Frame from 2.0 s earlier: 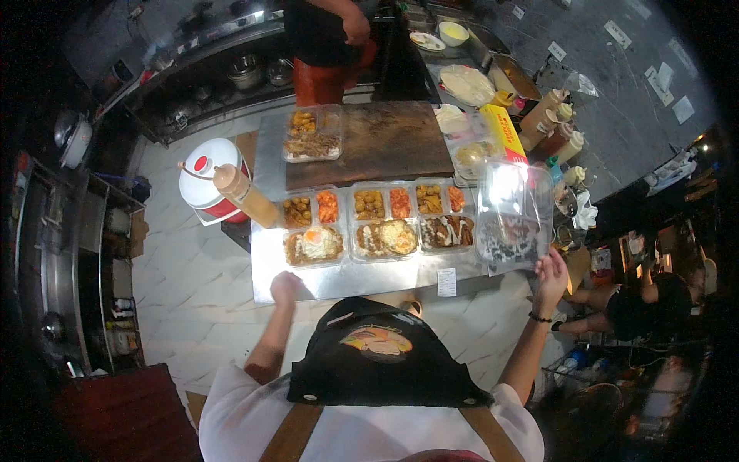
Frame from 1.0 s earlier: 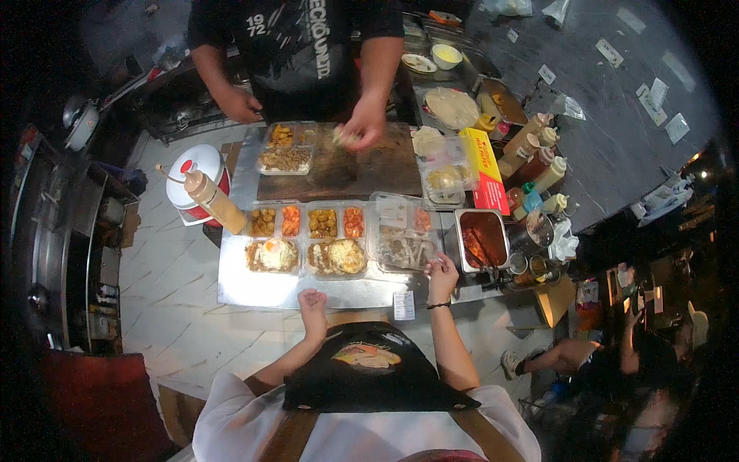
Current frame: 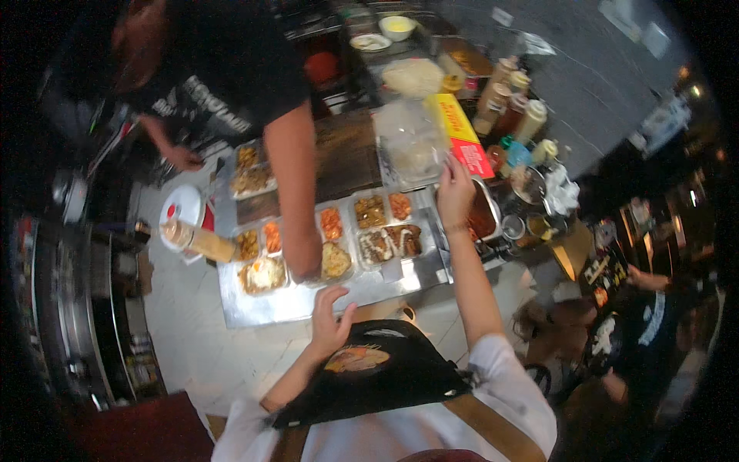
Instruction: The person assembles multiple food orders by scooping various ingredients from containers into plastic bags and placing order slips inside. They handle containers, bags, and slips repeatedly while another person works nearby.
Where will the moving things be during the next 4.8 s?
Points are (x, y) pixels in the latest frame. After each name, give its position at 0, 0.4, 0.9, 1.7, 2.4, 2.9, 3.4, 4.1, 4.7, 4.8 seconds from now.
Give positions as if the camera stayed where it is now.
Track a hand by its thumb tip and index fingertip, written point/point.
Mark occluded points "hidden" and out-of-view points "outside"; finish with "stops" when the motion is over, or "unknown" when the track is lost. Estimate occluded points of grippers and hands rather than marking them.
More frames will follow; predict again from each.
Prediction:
open green can of corn: (539, 226) (539, 226) (530, 222) (452, 261) (335, 264) (354, 271) (353, 256) (319, 257) (332, 259) (353, 272)
metal spoon: hidden hidden hidden hidden (329, 280) (380, 280) (389, 259) (388, 223) (362, 272) (356, 283)
left hand: (352, 306)/(343, 293) (331, 313)/(323, 301) (392, 306)/(389, 292) (391, 288)/(378, 243) (339, 273)/(286, 229) (351, 277)/(329, 251) (358, 270)/(327, 228) (326, 273)/(288, 237) (337, 274)/(302, 235) (347, 283)/(325, 243)
right hand: (447, 169)/(450, 156) (475, 173)/(490, 163) (514, 230)/(548, 227) (434, 286)/(479, 229) (338, 331)/(342, 314) (400, 271)/(387, 276) (419, 253)/(409, 259) (400, 229)/(402, 226) (375, 299)/(376, 288) (366, 303)/(364, 296)

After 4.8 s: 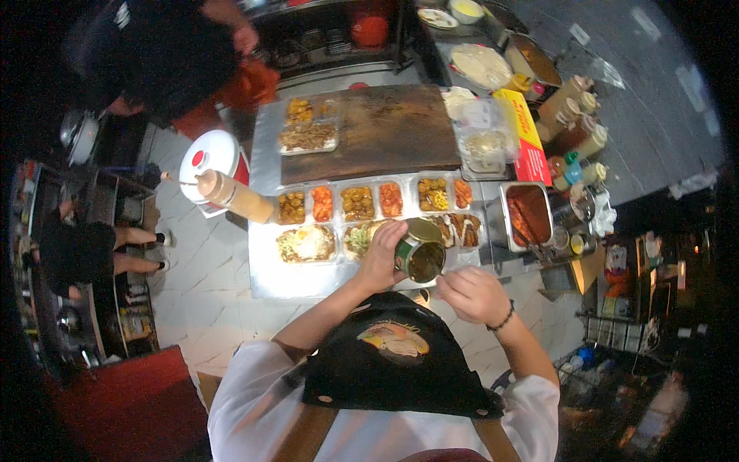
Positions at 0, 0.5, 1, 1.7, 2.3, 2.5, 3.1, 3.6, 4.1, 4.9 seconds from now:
clear plastic tray lid: (484, 132) (484, 132) (484, 132) (484, 132) (484, 132) (484, 132) (484, 132) (486, 130) (485, 144) (448, 214)
open green can of corn: (420, 258) (418, 230) (365, 210) (458, 242) (598, 263) (587, 249) (579, 239) stops
metal spoon: (436, 274) (460, 243) (448, 203) (486, 245) (605, 273) (593, 255) hidden hidden hidden hidden
left hand: (411, 269)/(404, 226) (412, 247)/(401, 202) (379, 235)/(357, 191) (453, 272)/(454, 220) (470, 285)/(474, 266) (458, 289)/(458, 279) (398, 282)/(395, 271) (342, 266)/(338, 257) (439, 278)/(431, 262) (421, 295)/(424, 279)
right hand: (443, 296)/(444, 288) (490, 241)/(478, 242) (447, 215)/(447, 210) (455, 273)/(501, 236) (587, 252)/(608, 259) (578, 240)/(599, 248) (602, 242)/(619, 235) (518, 150)/(524, 154) (529, 191)/(532, 187) (479, 243)/(480, 240)

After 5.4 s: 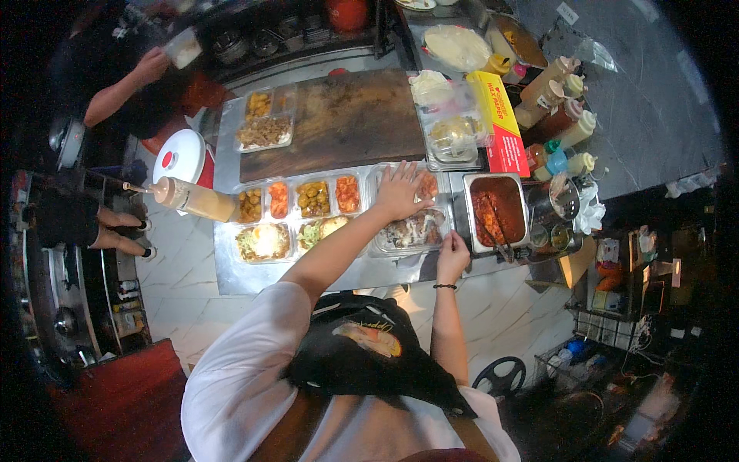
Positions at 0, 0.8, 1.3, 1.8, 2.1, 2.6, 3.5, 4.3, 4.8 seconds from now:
clear plastic tray lid: (410, 211) (413, 220) (414, 226) (418, 232) (413, 227) (418, 224) (421, 228) (419, 213) (423, 213)
compartment meal tray with sauce-drizzled meat: (410, 214) (410, 214) (410, 214) (418, 234) (414, 229) (419, 226) (422, 232) (419, 216) (422, 216)
left hand: (432, 204)/(423, 169) (437, 206)/(427, 172) (424, 193)/(427, 176) (432, 211)/(421, 183) (420, 272)/(407, 234) (410, 277)/(419, 241) (416, 268)/(420, 227) (426, 240)/(429, 198) (412, 261)/(424, 217)
right hand: (449, 236)/(451, 232) (451, 248)/(450, 249) (444, 258)/(453, 245) (415, 234)/(439, 208) (415, 233)/(439, 207) (410, 276)/(424, 238) (420, 270)/(437, 231) (406, 258)/(441, 229) (410, 254)/(439, 229)

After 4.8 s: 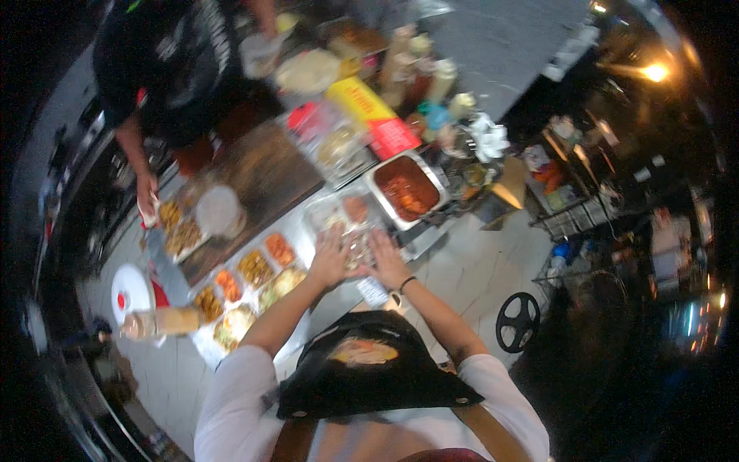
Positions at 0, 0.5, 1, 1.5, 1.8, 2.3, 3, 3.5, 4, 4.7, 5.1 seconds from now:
white plastic carrier bag: hidden hidden hidden hidden hidden hidden (562, 24) (575, 33) (569, 33) (545, 109) (554, 193)
left hand: (364, 272)/(352, 231) (363, 257)/(350, 226) (367, 241)/(341, 224) (361, 259)/(325, 241) (371, 266)/(352, 265) (515, 165)/(511, 160) (561, 28)/(556, 22) (571, 34)/(567, 33) (564, 35)/(563, 33) (566, 128)/(556, 115) (565, 218)/(558, 218)
right hand: (360, 268)/(370, 233) (395, 277)/(402, 244) (491, 279)/(493, 261) (512, 211)/(508, 201) (530, 96)/(531, 93) (522, 8)/(523, 7) (566, 17)/(566, 15) (575, 33)/(576, 33) (590, 54)/(592, 52) (550, 113)/(543, 114) (543, 178)/(532, 179)

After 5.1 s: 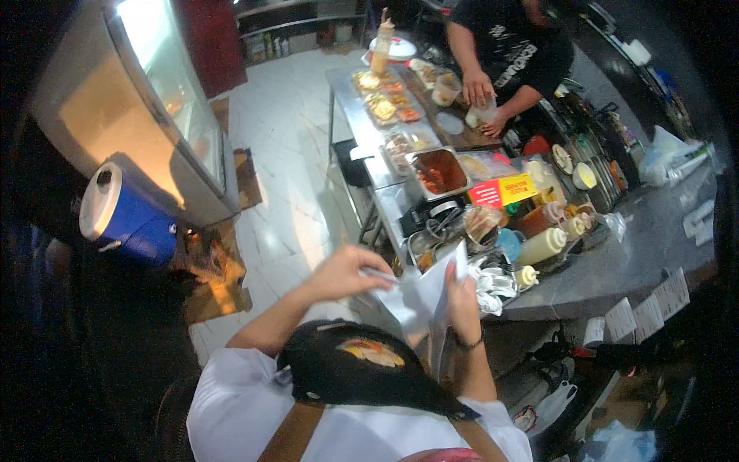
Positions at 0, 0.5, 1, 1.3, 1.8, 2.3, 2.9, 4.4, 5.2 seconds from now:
clear plastic tray lid: (404, 150) (404, 150) (404, 150) (404, 150) (404, 150) (404, 150) (404, 150) (365, 107) (373, 168)
compartment meal tray with sauce-drizzled meat: (404, 152) (404, 152) (404, 152) (404, 152) (404, 152) (404, 152) (404, 152) (363, 109) (371, 169)
white plastic carrier bag: (423, 298) (321, 175) (329, 91) (341, 93) (328, 95) (317, 107) (344, 131) (345, 125) (385, 150)
left hand: (385, 288)/(388, 279) (306, 153)/(318, 150) (317, 97)/(312, 98) (343, 96)/(341, 104) (315, 98)/(330, 86) (323, 93)/(325, 94) (309, 108)/(323, 106) (349, 133)/(378, 135) (334, 122)/(361, 126)
right hand: (448, 270)/(444, 285) (343, 151)/(337, 154) (345, 72)/(358, 74) (338, 98)/(342, 103) (351, 90)/(350, 92) (325, 110)/(330, 111) (366, 162)/(372, 163) (394, 117)/(396, 120) (382, 183)/(386, 191)

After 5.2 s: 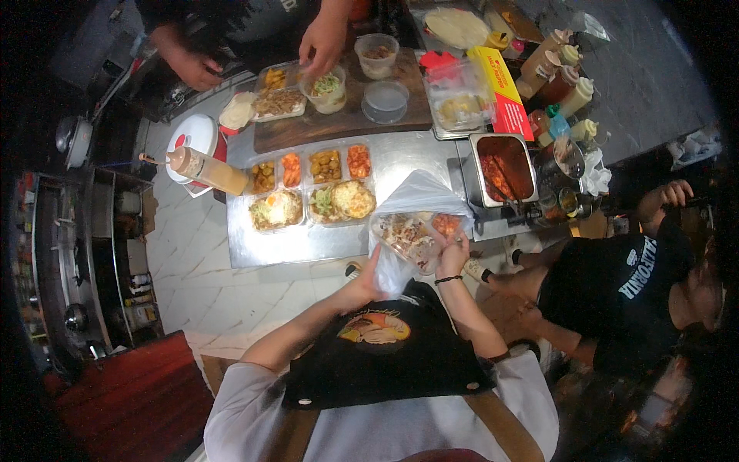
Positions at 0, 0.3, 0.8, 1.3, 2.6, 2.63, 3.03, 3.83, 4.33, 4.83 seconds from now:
clear plastic tray lid: (420, 234) (428, 232) (436, 233) (426, 231) hidden hidden hidden hidden hidden hidden
compartment meal tray with sauce-drizzled meat: (420, 237) (428, 234) (435, 235) (426, 233) hidden hidden hidden hidden hidden hidden
white paper order slip: hidden hidden hidden hidden (434, 285) (437, 288) (440, 297) (420, 283) (437, 278) (409, 249)
white plastic carrier bag: (416, 219) (430, 215) (424, 222) (436, 225) (424, 209) (425, 211) (428, 226) (400, 208) (409, 210) (414, 229)
left hand: (386, 296)/(379, 249) (389, 259)/(376, 247) (406, 295)/(398, 296) (397, 185)/(409, 190) (431, 138)/(438, 123) (432, 140)/(439, 125) (439, 179)/(451, 202) (423, 243)/(440, 222) (431, 230)/(442, 218) (424, 184)/(441, 185)
right hand: (451, 232)/(458, 227) (457, 235)/(466, 234) (450, 236)/(458, 240) (455, 270)/(461, 256) (442, 298)/(436, 303) (444, 301)/(436, 305) (445, 316)/(435, 313) (430, 302)/(423, 301) (443, 260)/(442, 256) (419, 227)/(426, 223)

